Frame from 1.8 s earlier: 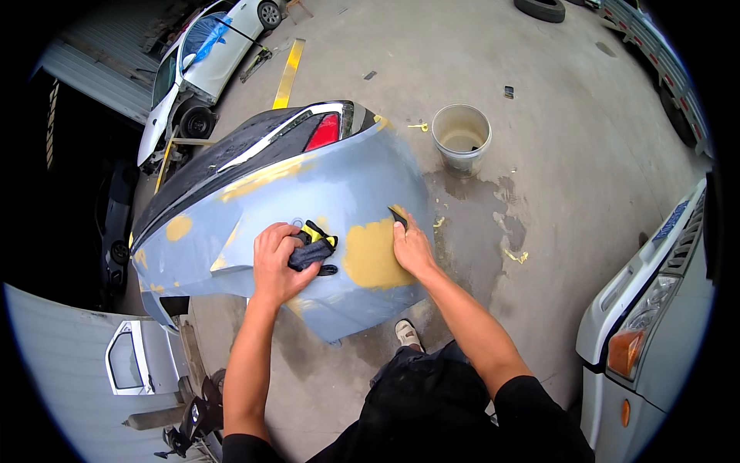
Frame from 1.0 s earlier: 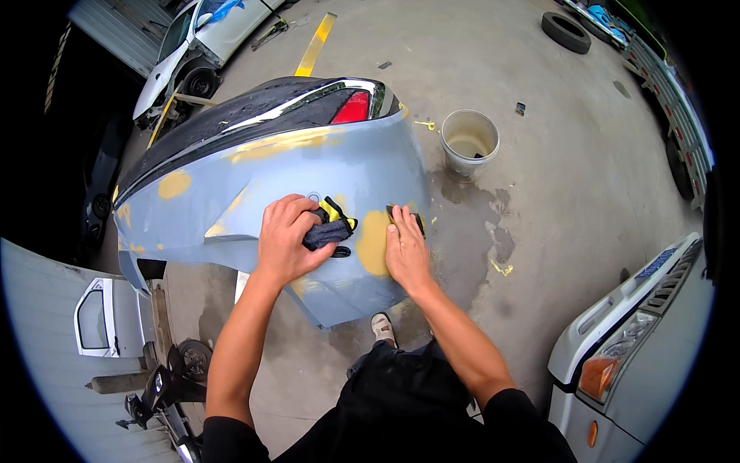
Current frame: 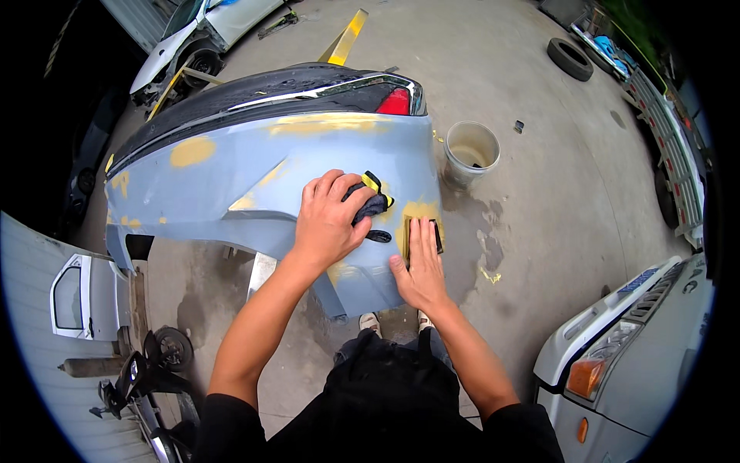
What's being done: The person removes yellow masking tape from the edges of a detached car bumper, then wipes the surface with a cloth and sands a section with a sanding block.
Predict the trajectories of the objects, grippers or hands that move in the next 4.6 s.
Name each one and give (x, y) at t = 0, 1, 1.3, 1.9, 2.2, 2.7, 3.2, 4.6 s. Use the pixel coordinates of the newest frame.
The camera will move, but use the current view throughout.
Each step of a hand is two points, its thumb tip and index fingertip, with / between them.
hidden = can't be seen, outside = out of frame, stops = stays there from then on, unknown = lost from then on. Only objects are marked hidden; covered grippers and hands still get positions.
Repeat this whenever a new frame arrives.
dark gray and yellow cloth: (368, 200) (357, 201) (357, 212) (363, 208) (368, 207) (345, 207) stops
sanding block with black sandpaper: (423, 237) (421, 223) (416, 224) (406, 226) (426, 208) (429, 221) (420, 243) (404, 262)
left hand: (362, 214)/(370, 191) (356, 216)/(358, 193) (363, 220)/(354, 205) (367, 215)/(355, 203) (375, 218)/(360, 199) (398, 305)/(396, 311) (369, 301)/(374, 280) (368, 294)/(376, 281)
right hand: (391, 253)/(418, 219) (384, 250)/(407, 206) unknown

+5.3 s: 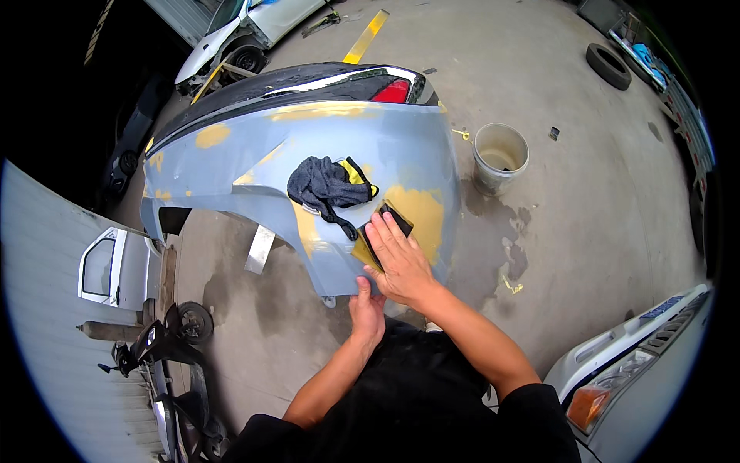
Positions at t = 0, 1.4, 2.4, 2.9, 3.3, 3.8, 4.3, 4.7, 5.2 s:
sanding block with black sandpaper: (383, 233) (406, 197) (440, 237) (419, 255) (441, 233) (399, 216) (387, 238) (396, 222) (416, 179)
left hand: (359, 277)/(373, 269) (358, 277)/(368, 270) (414, 304)/(415, 295) (417, 257)/(409, 273) (404, 278)/(412, 289) (352, 281)/(371, 273) (351, 282)/(365, 274) (348, 281)/(365, 275) unknown
right hand: (367, 270)/(372, 227) (385, 223)/(398, 189) (462, 229)/(433, 224) (455, 266)/(467, 235) (436, 246)/(432, 216) (381, 238)/(390, 201) (372, 259)/(383, 217) (377, 243)/(394, 202) (403, 194)/(408, 170)

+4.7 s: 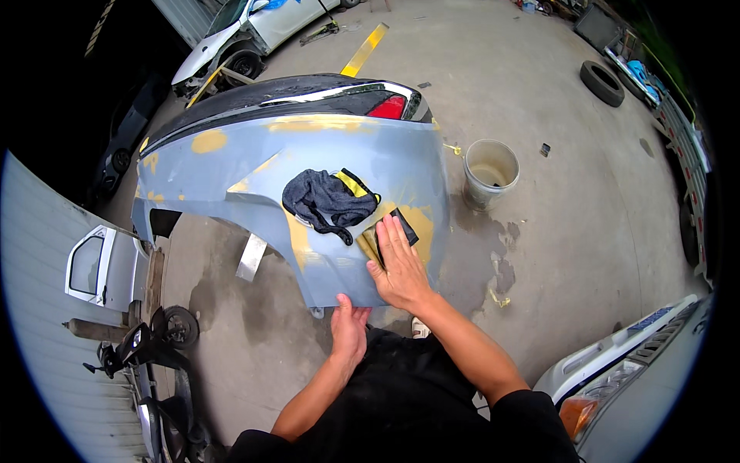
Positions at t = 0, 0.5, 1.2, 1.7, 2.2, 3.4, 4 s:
sanding block with black sandpaper: (387, 236) (407, 194) (406, 217) (407, 194) (411, 200) (412, 197) (418, 190)
right hand: (368, 256)/(385, 216) (395, 208)/(400, 185) (389, 227)/(393, 204) (390, 214)/(395, 192) (397, 211)/(402, 191) (398, 208)/(404, 187) (413, 199)/(418, 182)

